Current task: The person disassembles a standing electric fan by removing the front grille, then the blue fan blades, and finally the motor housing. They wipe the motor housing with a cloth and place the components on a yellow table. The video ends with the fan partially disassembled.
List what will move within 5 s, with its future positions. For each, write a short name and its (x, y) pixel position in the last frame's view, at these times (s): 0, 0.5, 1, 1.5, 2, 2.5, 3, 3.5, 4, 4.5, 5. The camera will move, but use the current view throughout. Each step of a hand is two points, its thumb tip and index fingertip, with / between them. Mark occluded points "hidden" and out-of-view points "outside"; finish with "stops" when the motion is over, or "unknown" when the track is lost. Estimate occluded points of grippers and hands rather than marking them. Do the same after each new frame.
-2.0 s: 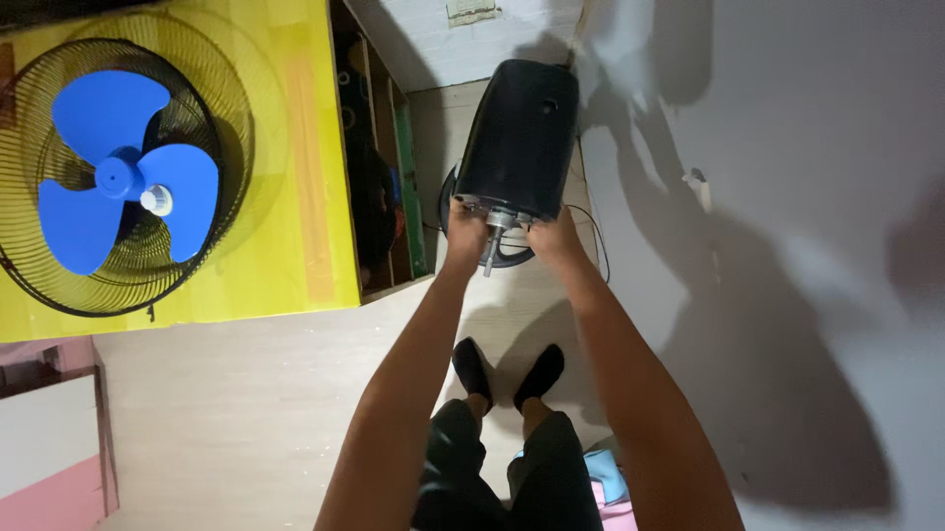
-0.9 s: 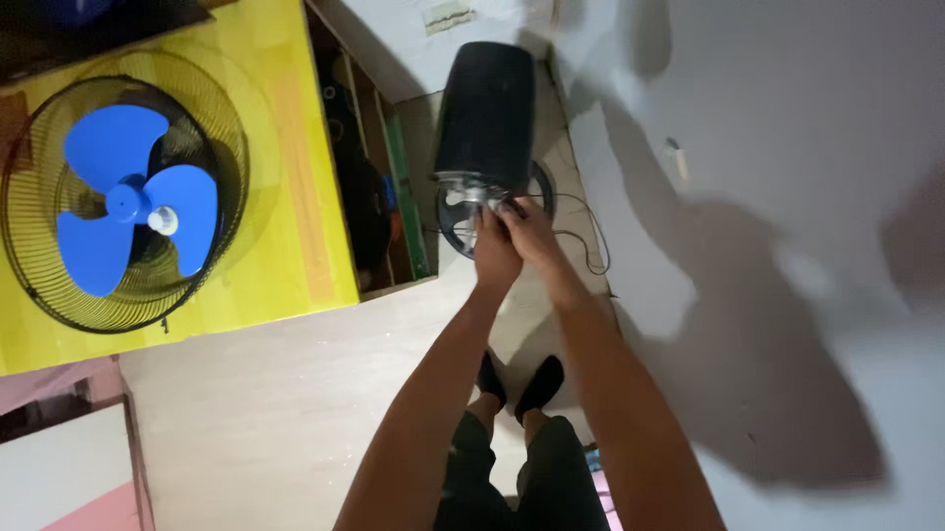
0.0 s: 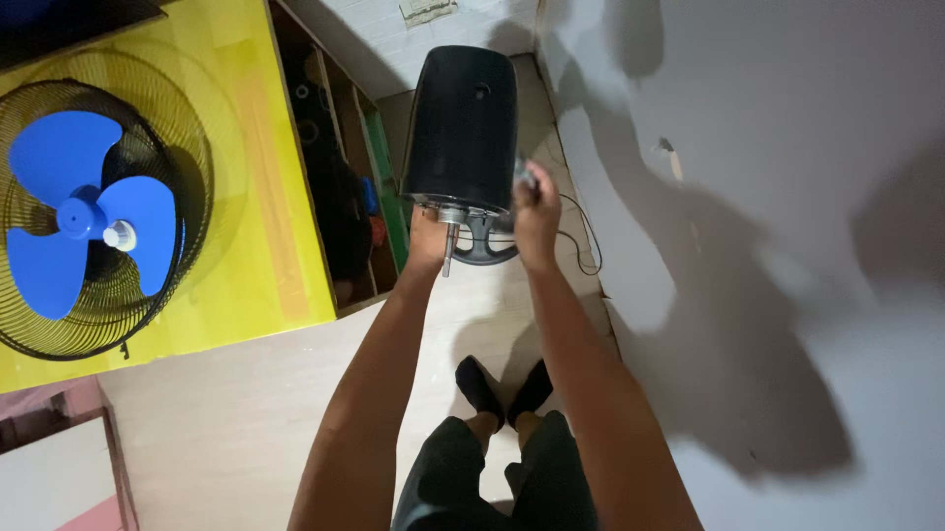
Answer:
black fan stand with motor housing: (462, 136) (471, 118) (477, 112) (472, 110) (482, 113) (483, 125) (482, 124) (487, 128) (496, 143) (502, 138) (497, 135)
grey cloth: (524, 177) (498, 187) (473, 197) (450, 206) (437, 196) (432, 181) (424, 158) (409, 115) (434, 95) (535, 49) (500, 44)
left hand: (454, 206)/(451, 190) (455, 210)/(458, 196) (452, 203)/(457, 181) (463, 210)/(454, 193) (457, 206)/(452, 200) (453, 155)/(451, 134) (448, 190)/(450, 174) (420, 176)/(424, 129) (448, 115)/(443, 101) (531, 43)/(534, 46) (471, 31)/(489, 53)
right hand: (508, 188)/(513, 170) (499, 185)/(505, 179) (500, 171)/(505, 158) (478, 196)/(490, 172) (509, 219)/(512, 202) (490, 218)/(489, 212) (494, 217)/(496, 221) (529, 151)/(532, 121) (515, 160)/(528, 133) (515, 157)/(531, 128) (521, 164)/(541, 139)

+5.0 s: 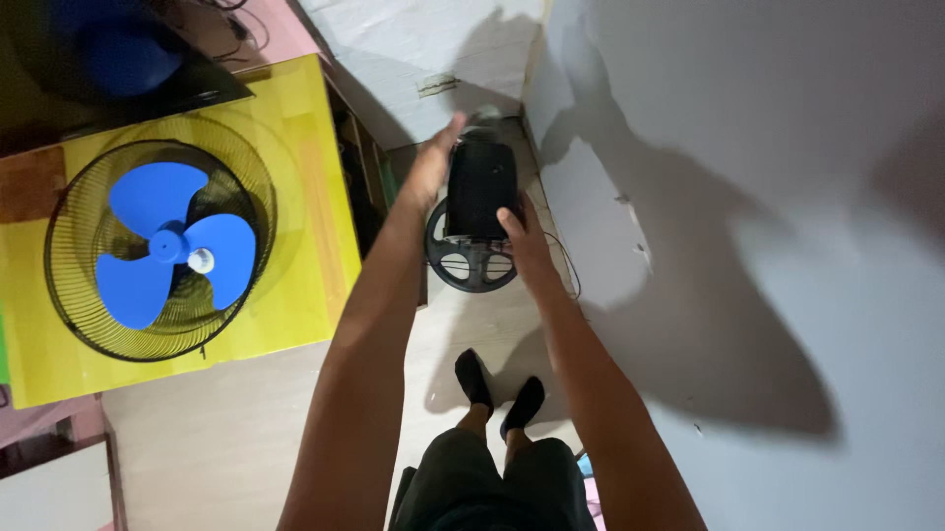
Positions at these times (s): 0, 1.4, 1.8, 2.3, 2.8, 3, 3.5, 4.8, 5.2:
black fan stand with motor housing: (481, 189) (492, 262) (469, 228) (470, 201) (480, 196) (479, 198) (475, 203) (475, 218) (472, 220)
grey cloth: (481, 121) (520, 208) (486, 176) (498, 175) (498, 227) (498, 243) (498, 276) hidden hidden
left hand: (460, 115)/(473, 125) (473, 171)/(477, 170) (445, 194)/(429, 171) (484, 216)/(442, 176) (485, 218)/(442, 180) (486, 220)/(442, 181) (461, 272)/(449, 254) (454, 267)/(455, 259) (441, 273)/(438, 258)
right hand: (501, 209)/(516, 188) (591, 221)/(618, 189) (463, 198)/(482, 159) (515, 169)/(505, 149) (495, 214)/(482, 211) (491, 226)/(484, 218) (503, 259)/(494, 252) (488, 274)/(487, 277) (499, 241)/(496, 241)

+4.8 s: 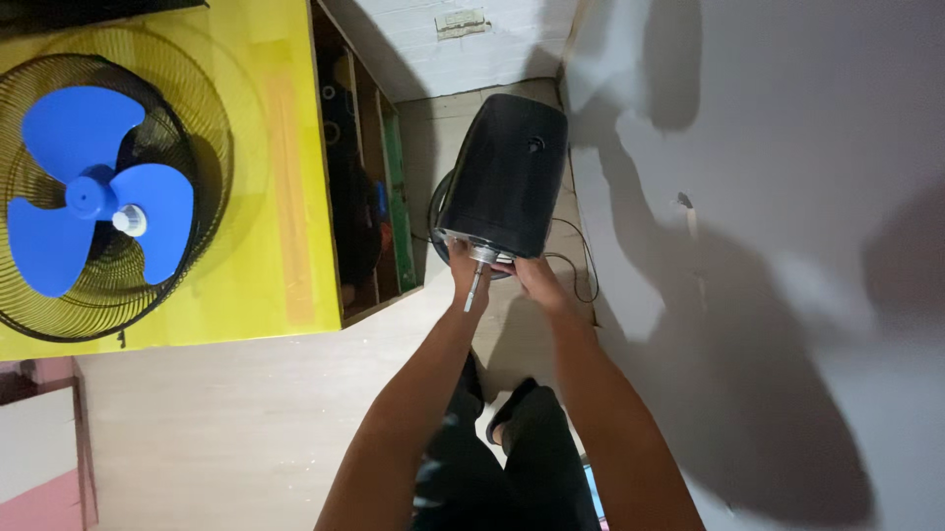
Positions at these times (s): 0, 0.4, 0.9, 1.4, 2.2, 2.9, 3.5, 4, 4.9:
black fan stand with motor housing: (505, 177) (502, 179) (528, 178) (523, 169) (506, 185) (488, 184) stops
grey cloth: hidden hidden hidden (587, 197) (526, 387) (283, 344) (256, 297) (198, 296) (198, 296)
blue fan blades: (92, 196) (92, 196) (92, 196) (92, 196) (92, 196) (92, 196) (92, 196) (92, 196) (65, 212)
white blade cap: (130, 220) (130, 220) (130, 220) (130, 220) (130, 220) (130, 220) (130, 220) (146, 225) (14, 227)
left hand: (475, 234)/(476, 224) (458, 240)/(456, 221) (458, 236)/(459, 190) (443, 199)/(452, 183) (412, 303)/(422, 254) (287, 324)/(303, 308) (244, 300)/(241, 283) (186, 242)/(158, 217) (53, 239)/(23, 224)
right hand: (510, 247)/(509, 250) (530, 209)/(526, 208) (519, 175)/(522, 161) (575, 203)/(557, 184) (593, 326)/(564, 305) (356, 294)/(337, 300) (338, 270)/(340, 240) (193, 207)/(179, 176) (188, 193)/(195, 187)

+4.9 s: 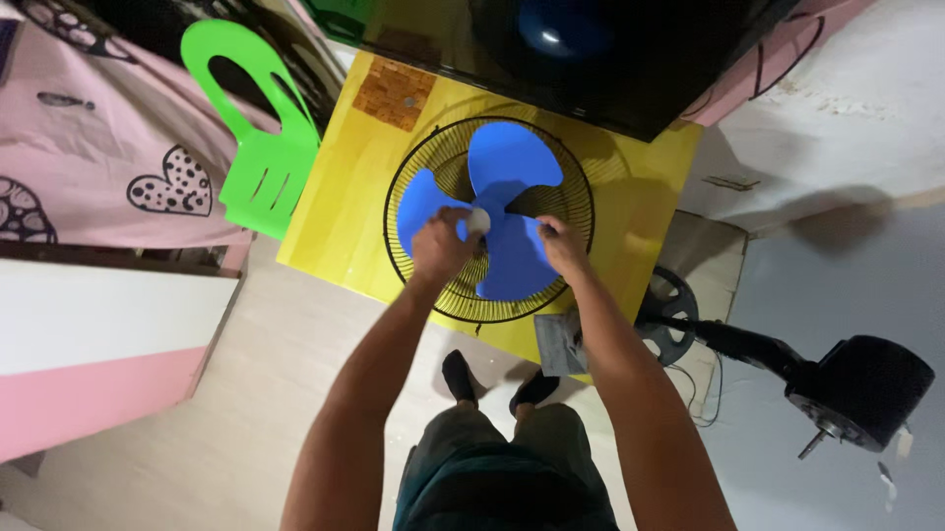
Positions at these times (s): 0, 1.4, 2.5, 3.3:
blue fan blades: (487, 214) (348, 209) (352, 220) (352, 220)
white blade cap: (478, 221) (342, 207) (348, 221) (348, 221)
black wire fan grille: (489, 218) (489, 218) (504, 223) (508, 224)
left hand: (480, 233)/(467, 213) (344, 215)/(334, 198) (427, 250)/(392, 226) (486, 256)/(478, 221)
right hand: (540, 228)/(539, 222) (396, 242)/(395, 240) (541, 279)/(553, 261) (561, 305)/(584, 296)

